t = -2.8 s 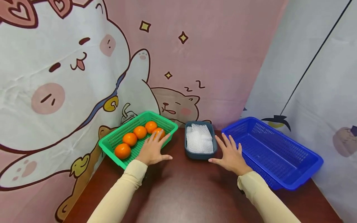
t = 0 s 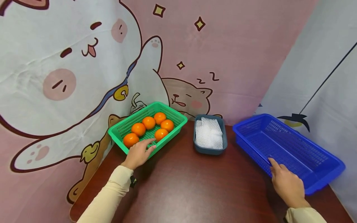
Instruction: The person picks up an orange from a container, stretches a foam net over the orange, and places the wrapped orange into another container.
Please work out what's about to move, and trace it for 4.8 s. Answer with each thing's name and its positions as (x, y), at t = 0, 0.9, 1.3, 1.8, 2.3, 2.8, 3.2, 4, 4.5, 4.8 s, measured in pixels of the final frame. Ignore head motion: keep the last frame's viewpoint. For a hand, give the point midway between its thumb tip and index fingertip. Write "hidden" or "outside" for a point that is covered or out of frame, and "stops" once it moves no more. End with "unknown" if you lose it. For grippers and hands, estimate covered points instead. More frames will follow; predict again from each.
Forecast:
orange: (161, 134) (161, 134) (161, 134) (161, 134) (161, 136) (159, 131) (162, 121) (184, 131) (187, 144) (185, 148)
left hand: (159, 143) (159, 130) (161, 129) (166, 134) (164, 137) (163, 132) (167, 122) (189, 131) (192, 145) (190, 148)

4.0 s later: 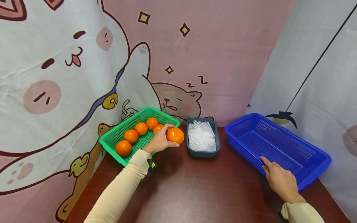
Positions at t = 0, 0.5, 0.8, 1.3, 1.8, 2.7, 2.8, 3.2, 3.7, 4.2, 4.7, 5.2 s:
orange: (175, 136) (180, 149) (178, 153) (179, 153) (179, 154) (175, 155) stops
left hand: (181, 136) (185, 149) (183, 152) (184, 152) (183, 149) (166, 143) (164, 145) (162, 147) stops
right hand: (267, 162) (266, 162) (267, 162) (266, 162) (267, 163) (267, 163) (267, 163) (267, 162) (262, 159) (230, 139) (206, 137) (201, 139)

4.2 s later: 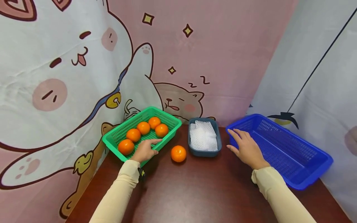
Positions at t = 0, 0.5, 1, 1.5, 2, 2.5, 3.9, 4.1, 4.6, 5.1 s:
white foam net sleeve: (203, 138) (203, 138) (200, 137) (199, 136) (199, 136) (198, 149) (196, 163) (193, 161) (195, 159) (197, 161)
left hand: (164, 147) (164, 147) (164, 147) (164, 147) (165, 147) (181, 141) (198, 160) stops
right hand: (232, 139) (208, 137) (203, 138) (207, 134) (212, 139) (208, 155) (194, 147) (197, 149) (209, 158) (204, 158)

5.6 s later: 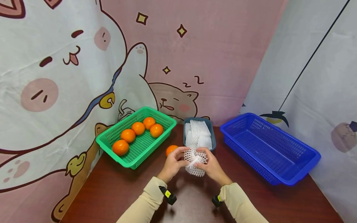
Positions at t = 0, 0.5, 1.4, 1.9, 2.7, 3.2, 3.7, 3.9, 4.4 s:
orange: (172, 151) (174, 152) (178, 148) (191, 149) (190, 157) (187, 156) (189, 156) (186, 157) (184, 155)
white foam net sleeve: (195, 162) (197, 163) (197, 164) (196, 166) (195, 166) (195, 161) (197, 157) (195, 155) (186, 149)
left hand: (193, 156) (181, 152) (182, 147) (192, 148) (194, 158) (190, 154) (188, 155) (186, 156) (189, 154)

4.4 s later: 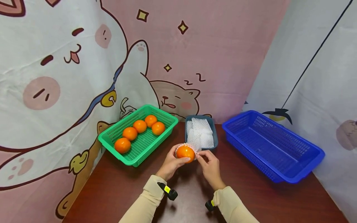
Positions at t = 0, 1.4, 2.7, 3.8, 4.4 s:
right hand: (201, 155) (194, 161) (202, 151) (200, 154) (197, 155)

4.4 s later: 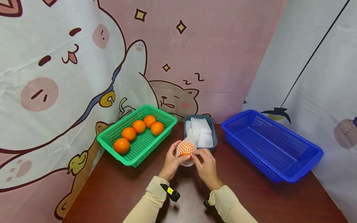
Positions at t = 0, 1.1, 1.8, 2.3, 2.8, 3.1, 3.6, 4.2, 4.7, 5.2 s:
orange: (186, 151) (186, 152) (188, 157) (188, 155) (188, 155) (188, 155) (189, 159) (193, 158) (195, 158) (196, 157)
white foam net sleeve: (186, 152) (184, 154) (186, 158) (187, 156) (187, 156) (188, 156) (187, 159) (190, 159) stops
left hand: (189, 148) (185, 152) (187, 153) (186, 150) (186, 152) (186, 153) (189, 154) (182, 145) (164, 133) (160, 142)
right hand: (196, 155) (194, 157) (191, 160) (201, 152) (206, 154) (207, 151) (191, 161) (196, 160) (198, 160) (198, 159)

